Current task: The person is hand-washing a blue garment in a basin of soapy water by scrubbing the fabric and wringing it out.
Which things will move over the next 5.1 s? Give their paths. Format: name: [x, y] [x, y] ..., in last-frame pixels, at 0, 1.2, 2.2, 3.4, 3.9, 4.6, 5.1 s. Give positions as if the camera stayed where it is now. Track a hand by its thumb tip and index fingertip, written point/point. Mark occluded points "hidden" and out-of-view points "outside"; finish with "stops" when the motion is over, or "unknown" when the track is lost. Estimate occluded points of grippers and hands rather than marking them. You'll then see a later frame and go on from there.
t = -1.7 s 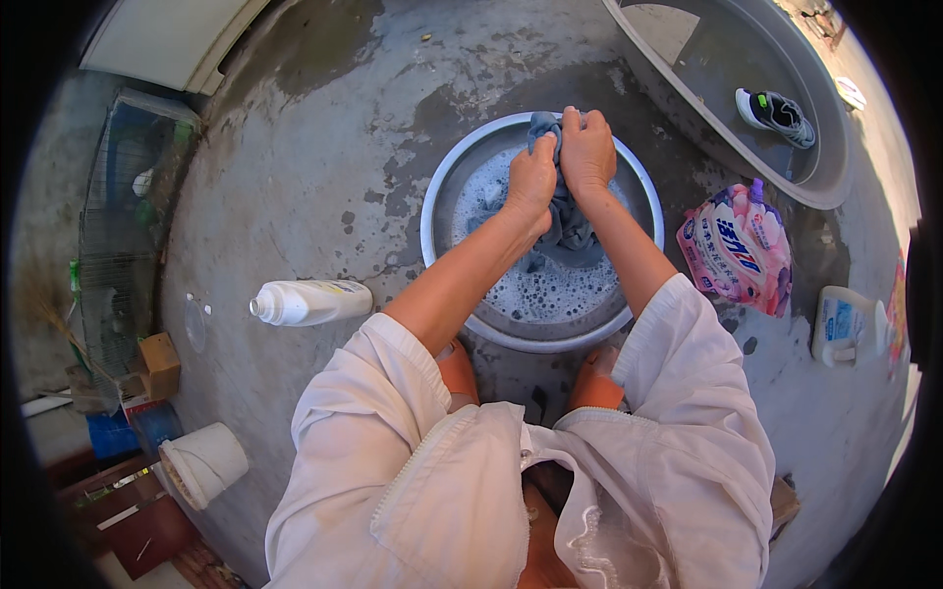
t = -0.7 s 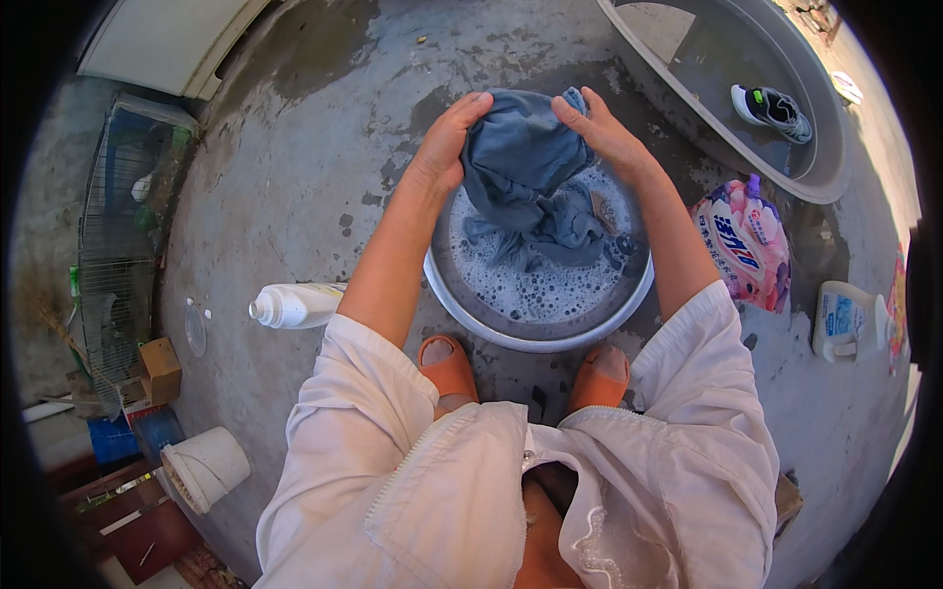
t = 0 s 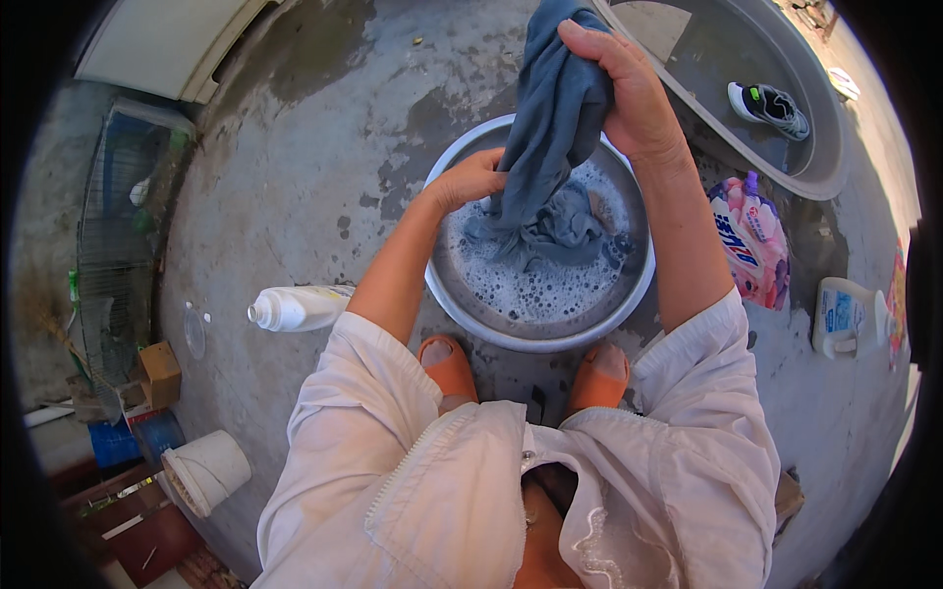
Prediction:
blue denim garment: [548, 147] [531, 197] [526, 228] [535, 202] [530, 241] [544, 217] [546, 229]
left hand: [522, 187]/[536, 165] [499, 133]/[517, 137] [525, 261]/[514, 215] [505, 178]/[511, 161] [524, 235]/[535, 201] [538, 269]/[521, 195] [540, 262]/[537, 208]
right hand: [569, 27]/[555, 38] [499, 137]/[518, 142] [531, 212]/[537, 194] [588, 163]/[571, 171] [490, 178]/[513, 214] [557, 237]/[580, 194] [543, 227]/[555, 193]

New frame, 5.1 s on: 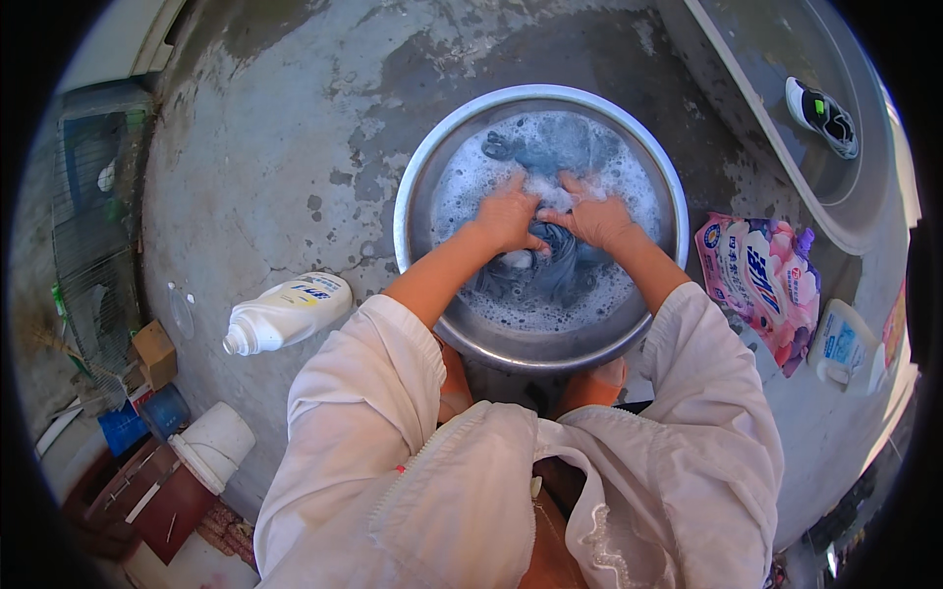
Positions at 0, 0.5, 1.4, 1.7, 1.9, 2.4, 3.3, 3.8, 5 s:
blue denim garment: [548, 218] [551, 214] [620, 334] [588, 292] [559, 271] [519, 209] [545, 216] [510, 261] [510, 206]
left hand: [540, 256]/[539, 189] [523, 242]/[531, 175] [532, 246]/[535, 185] [501, 281]/[498, 255] [500, 295]/[508, 261] [534, 299]/[531, 224] [540, 262]/[533, 221] [506, 254]/[527, 181] [505, 98]/[517, 117]
right hand: [545, 218]/[562, 173] [558, 220]/[586, 179] [625, 571]/[756, 554] [660, 228]/[667, 184] [597, 217]/[605, 196] [543, 257]/[549, 213] [558, 189]/[578, 175] [488, 272]/[524, 189] [490, 234]/[527, 146]

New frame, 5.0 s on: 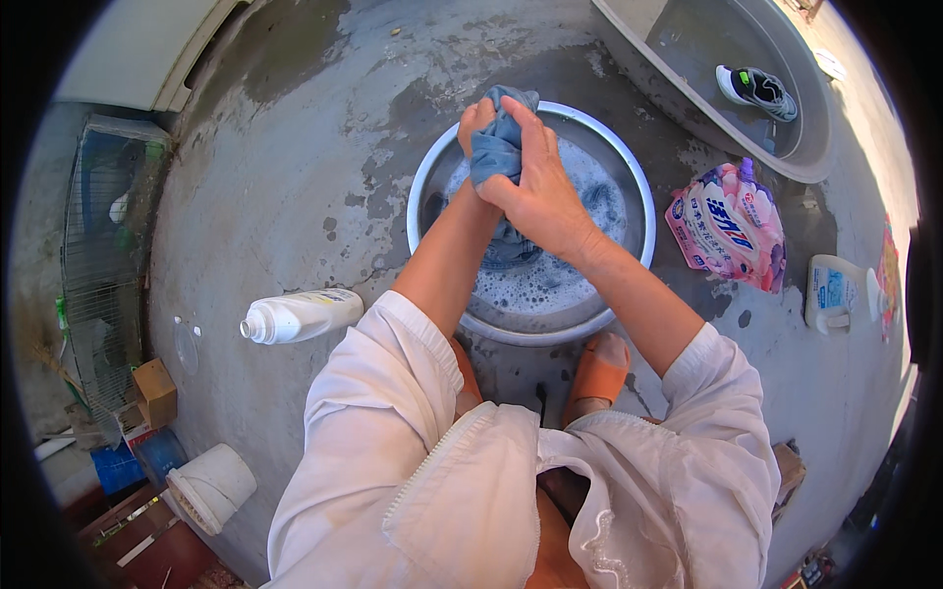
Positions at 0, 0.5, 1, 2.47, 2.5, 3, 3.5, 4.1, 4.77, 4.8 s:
blue denim garment: [504, 174] [505, 185] [510, 199] [527, 230] [527, 232] [528, 174] [526, 181] [533, 211] [536, 192] [536, 185]
left hand: [493, 107]/[503, 119] [507, 116]/[532, 132] [503, 117]/[523, 131] [528, 193]/[518, 177] [527, 193]/[516, 179] [497, 79]/[519, 89] [489, 125]/[520, 139] [518, 146]/[529, 149] [514, 144]/[525, 162] [502, 141]/[512, 159]
right hand: [492, 172]/[511, 112] [492, 160]/[523, 153] [482, 175]/[500, 177] [543, 200]/[549, 189] [545, 206]/[551, 195] [569, 183]/[573, 160] [485, 190]/[507, 171] [524, 137]/[537, 142] [594, 134]/[602, 139] [604, 136]/[611, 143]

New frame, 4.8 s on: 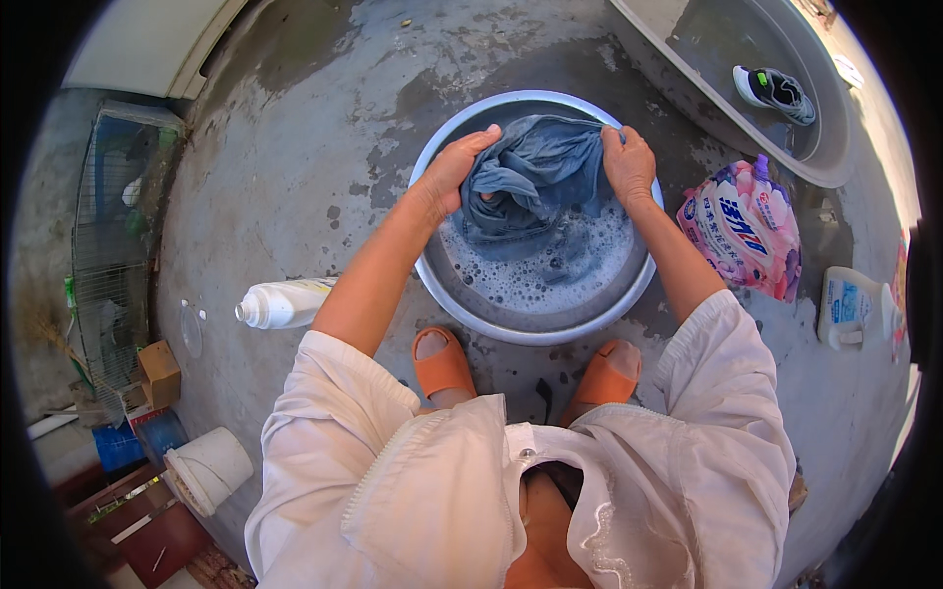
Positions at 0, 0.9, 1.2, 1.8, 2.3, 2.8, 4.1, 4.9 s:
blue denim garment: [533, 177] [529, 227] [531, 221] [522, 169] [553, 195] [546, 197] [533, 204] [536, 194]
left hand: [497, 130]/[507, 149] [524, 205]/[519, 184] [514, 199]/[507, 186] [476, 135]/[496, 125] [533, 133]/[545, 137] [526, 141]/[544, 150] [479, 208]/[459, 162] [513, 179]/[507, 135]
right hand: [607, 128]/[614, 136] [565, 210]/[559, 193] [558, 187]/[559, 171] [580, 97]/[562, 92] [548, 94]/[575, 100] [545, 112]/[576, 118] [594, 186]/[590, 192] [550, 112]/[544, 131]

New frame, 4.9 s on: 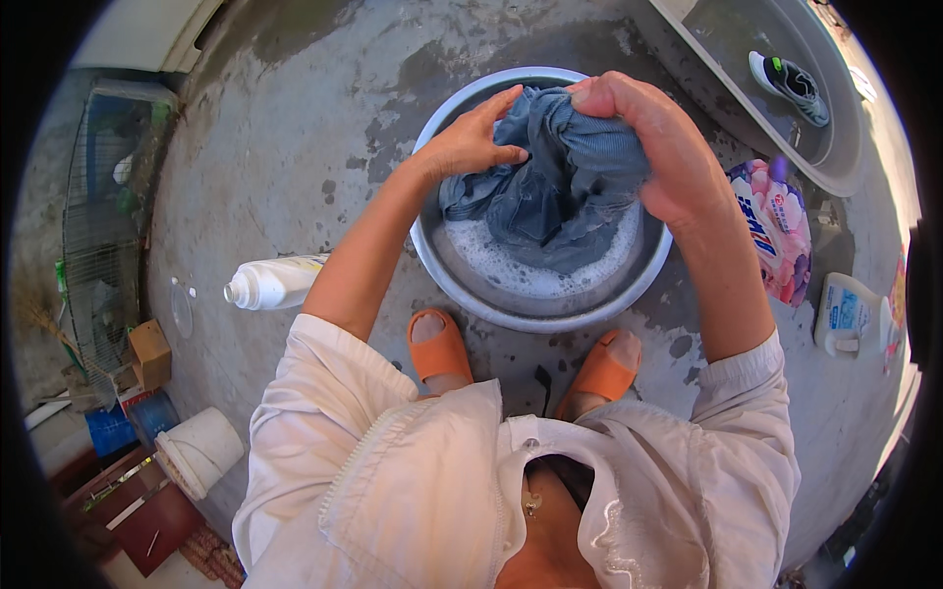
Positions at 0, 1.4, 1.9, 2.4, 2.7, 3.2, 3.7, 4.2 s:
blue denim garment: [553, 177] [567, 150] [543, 182] [538, 217] [540, 214] [561, 177] [506, 181] [529, 202]
left hand: [524, 158]/[520, 112] [523, 96]/[535, 112] [542, 244]/[544, 171] [552, 212]/[539, 176] [548, 188]/[530, 160] [528, 208]/[535, 178] [516, 203]/[530, 157] [533, 272]/[511, 194]
right hand: [584, 90]/[575, 110] [673, 41]/[621, 47] [560, 219]/[580, 175] [548, 196]/[547, 168] [549, 187]/[553, 168] [586, 208]/[594, 185] [542, 203]/[535, 160] [536, 223]/[545, 187]

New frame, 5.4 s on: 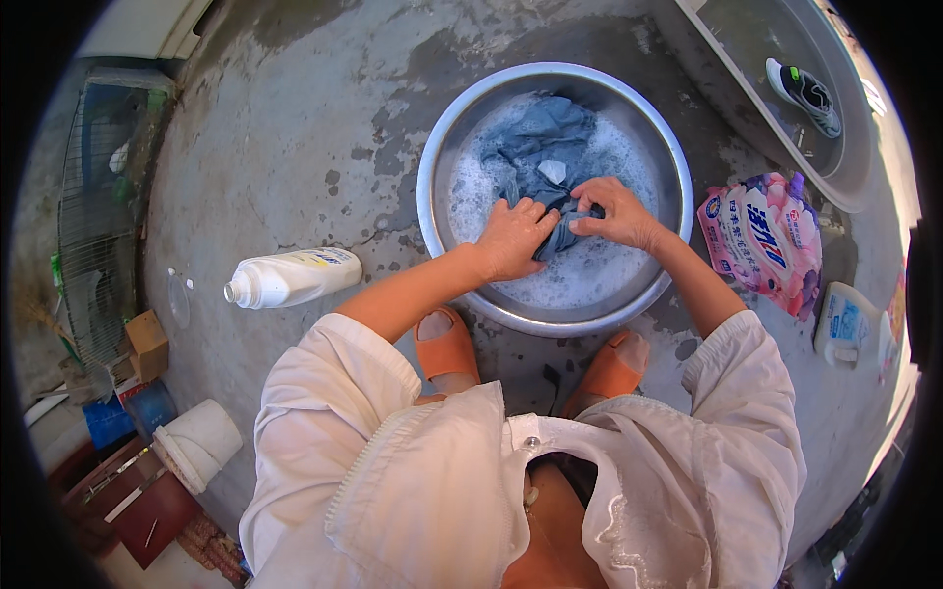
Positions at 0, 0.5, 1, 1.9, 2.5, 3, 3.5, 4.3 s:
blue denim garment: [542, 169] [580, 201] [556, 188] [551, 203] [571, 176] [568, 185] [553, 185] [553, 213]
left hand: [539, 263]/[553, 220] [577, 231]/[594, 180] [516, 221]/[519, 170] [563, 239]/[549, 184] [564, 210]/[541, 172] [525, 212]/[532, 172] [540, 231]/[548, 160] [560, 211]/[540, 157]
right hand: [577, 229]/[590, 213] [598, 172]/[580, 182] [577, 200]/[566, 152] [571, 164]/[575, 171] [616, 99]/[607, 109] [621, 127]/[577, 119] [581, 215]/[601, 181] [572, 152]/[581, 154]

